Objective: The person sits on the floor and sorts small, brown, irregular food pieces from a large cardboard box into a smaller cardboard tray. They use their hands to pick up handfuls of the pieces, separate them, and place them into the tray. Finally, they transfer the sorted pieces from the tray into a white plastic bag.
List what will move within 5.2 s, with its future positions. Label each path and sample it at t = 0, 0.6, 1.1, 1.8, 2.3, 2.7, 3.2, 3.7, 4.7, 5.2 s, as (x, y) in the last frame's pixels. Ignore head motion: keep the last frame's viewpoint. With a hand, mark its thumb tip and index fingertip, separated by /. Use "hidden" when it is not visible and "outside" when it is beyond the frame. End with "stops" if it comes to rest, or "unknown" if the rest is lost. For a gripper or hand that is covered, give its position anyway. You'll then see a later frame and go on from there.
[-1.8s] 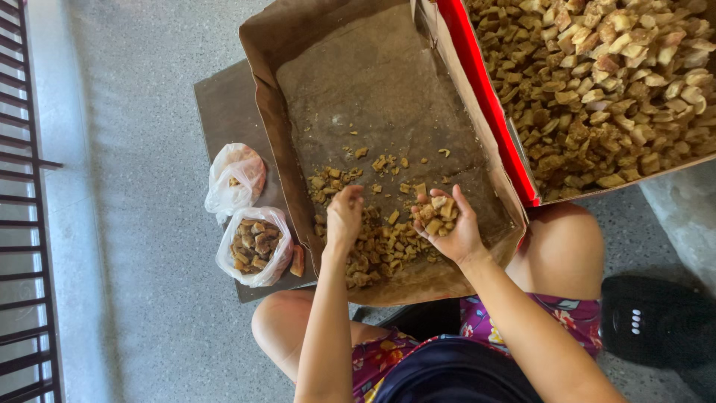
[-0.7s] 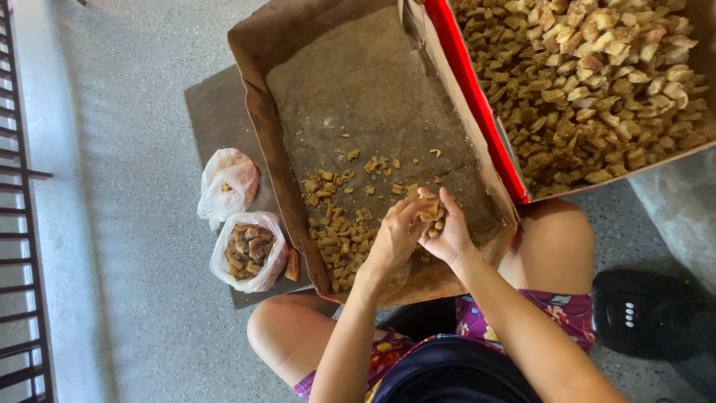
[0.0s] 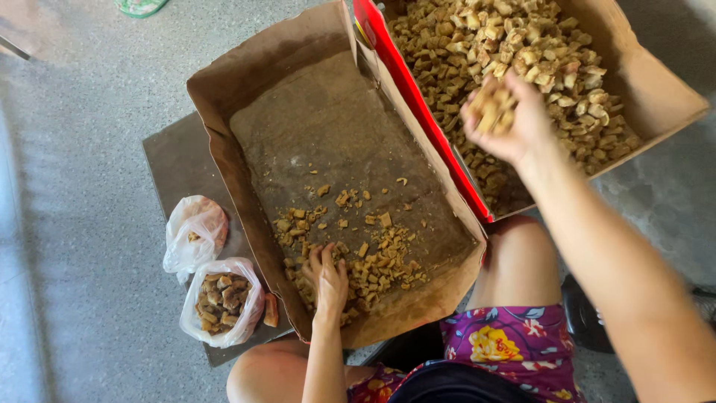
handful of brown food pieces: hidden hidden hidden (368, 243) (383, 234) (397, 238) (408, 236) (411, 239) (412, 236) (408, 228)
left hand: (342, 262)/(332, 245) (321, 253)/(318, 239) (326, 249)/(313, 237) (364, 255)/(361, 225) (305, 252)/(303, 233) (316, 263)/(311, 248) (322, 283)/(318, 244) (317, 275)/(311, 229) (340, 261)/(331, 254) (342, 263)/(342, 252)
right hand: (510, 70)/(489, 81) (500, 46)/(496, 53) (397, 232)/(394, 231) (382, 221)/(368, 225) (386, 215)/(373, 226) (396, 218)/(387, 226) (403, 220)/(399, 218) (405, 223)/(403, 221) (408, 219)/(404, 220) (413, 211)/(403, 214)

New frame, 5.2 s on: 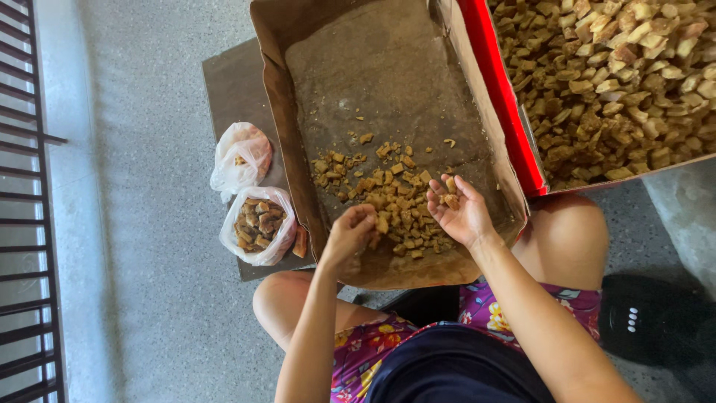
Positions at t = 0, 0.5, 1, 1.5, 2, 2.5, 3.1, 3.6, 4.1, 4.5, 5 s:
handful of brown food pieces: (450, 196) (408, 214) (411, 214) (418, 214) (451, 194) (443, 198) (426, 203) (447, 197) (447, 201) (445, 206) (432, 206)
left hand: (373, 220)/(375, 209) (395, 223)/(396, 186) (397, 216)/(390, 185) (394, 211)/(397, 197) (407, 222)/(395, 198) (384, 206)/(382, 191) (404, 198)/(416, 172) (364, 194)/(363, 173) (376, 208)/(374, 191) (376, 198)/(375, 193) (397, 196)/(402, 192)
right hand: (458, 178)/(447, 179) (424, 183)/(403, 190) (409, 202)/(404, 192) (423, 193)/(412, 191) (464, 170)/(449, 171) (461, 173)/(441, 173) (445, 179)/(419, 178) (460, 174)/(446, 174) (461, 176)/(446, 178) (457, 179)/(442, 179) (455, 180)/(428, 179)

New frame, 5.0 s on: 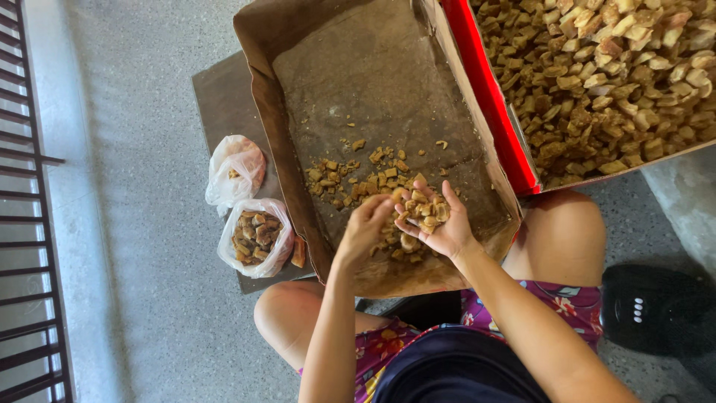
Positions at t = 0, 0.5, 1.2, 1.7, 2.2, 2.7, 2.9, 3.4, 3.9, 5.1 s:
handful of brown food pieces: (425, 209) (428, 209) (556, 73) hidden hidden hidden hidden hidden hidden hidden
left hand: (389, 202)/(394, 197) (397, 206)/(400, 194) (379, 224)/(379, 216) (379, 227)/(378, 218) (326, 183)/(327, 171) (332, 177)/(333, 173) (391, 196)/(391, 188) (338, 205)/(328, 192) (354, 206)/(345, 188) (351, 191)/(353, 177)
right hand: (446, 182)/(419, 183) (441, 186)/(423, 185) (573, 36)/(560, 39) (556, 29)/(552, 32) (430, 200)/(426, 200) (433, 195)/(423, 195) (432, 189)/(416, 193) (447, 188)/(437, 200) stops

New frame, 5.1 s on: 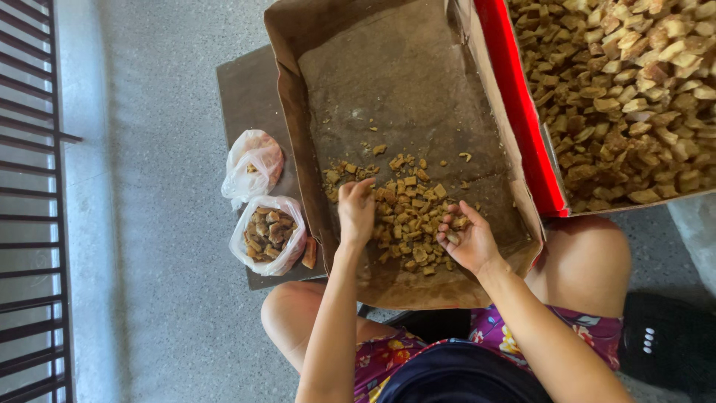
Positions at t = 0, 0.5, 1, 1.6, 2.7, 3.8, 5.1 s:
left hand: (368, 197)/(371, 184) (368, 203)/(370, 192) (427, 222)/(435, 198) (379, 203)/(381, 190) (379, 228)/(379, 210) (343, 217)/(342, 211) (438, 233)/(438, 202)
right hand: (463, 203)/(455, 211) (466, 200)/(454, 208) (463, 200)/(443, 210) (463, 203)/(450, 203) (474, 198)/(454, 200) (471, 198)/(453, 200) (461, 202)/(439, 203)

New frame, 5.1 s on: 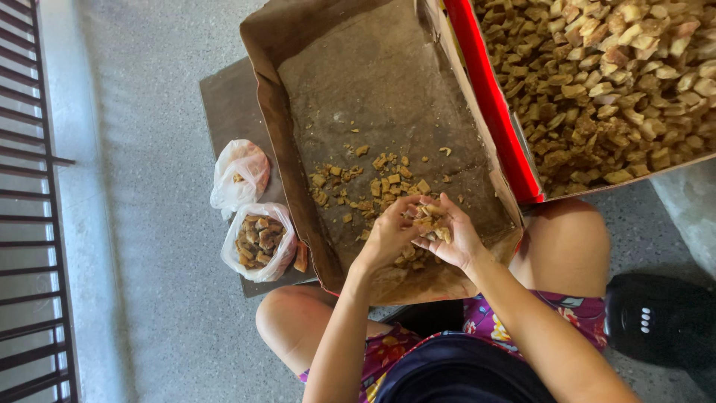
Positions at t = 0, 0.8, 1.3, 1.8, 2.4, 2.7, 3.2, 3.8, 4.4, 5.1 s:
handful of brown food pieces: (432, 222) (429, 225) (504, 155) hidden hidden hidden hidden hidden hidden hidden
handful of brown food pieces: hidden hidden hidden hidden hidden hidden (415, 201) (446, 215) (427, 210) (438, 216)
left hand: (423, 228)/(421, 197) (407, 216)/(408, 193) (365, 214)/(362, 195) (371, 223)/(368, 207) (366, 217)/(368, 203) (378, 223)/(372, 212) (376, 233)/(368, 204) (319, 193)/(313, 172) (359, 204)/(361, 192) (339, 173)/(338, 166)
right hand: (445, 196)/(423, 199) (437, 201)/(417, 201) (519, 132)/(514, 138) unknown

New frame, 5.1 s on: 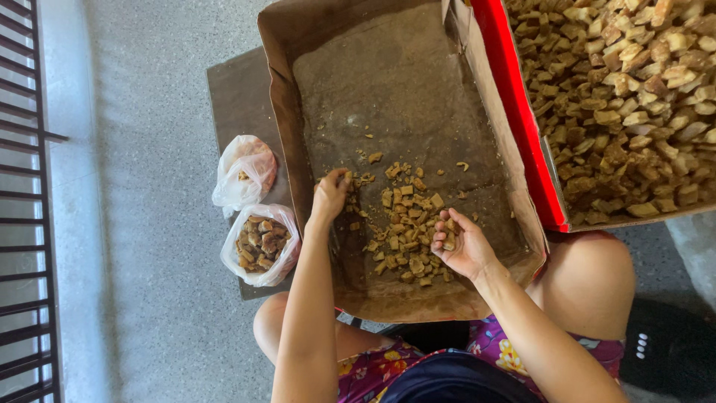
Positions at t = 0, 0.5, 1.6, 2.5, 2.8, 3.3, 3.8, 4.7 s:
handful of brown food pieces: (450, 233) (426, 230) (456, 229) (453, 224) (453, 222) (452, 217) (460, 224) (460, 225)
left hand: (349, 179)/(348, 172) (383, 223)/(391, 205) (347, 162)/(350, 154) (408, 173)/(409, 169) (413, 181)/(418, 175) (424, 186)/(423, 178) (391, 189)/(392, 172) (395, 207)/(396, 195)
right hand: (451, 212)/(446, 217) (438, 209)/(424, 214) (465, 207)/(458, 213) (465, 207)/(455, 210) (469, 206)/(456, 207) (479, 203)/(457, 201) stops

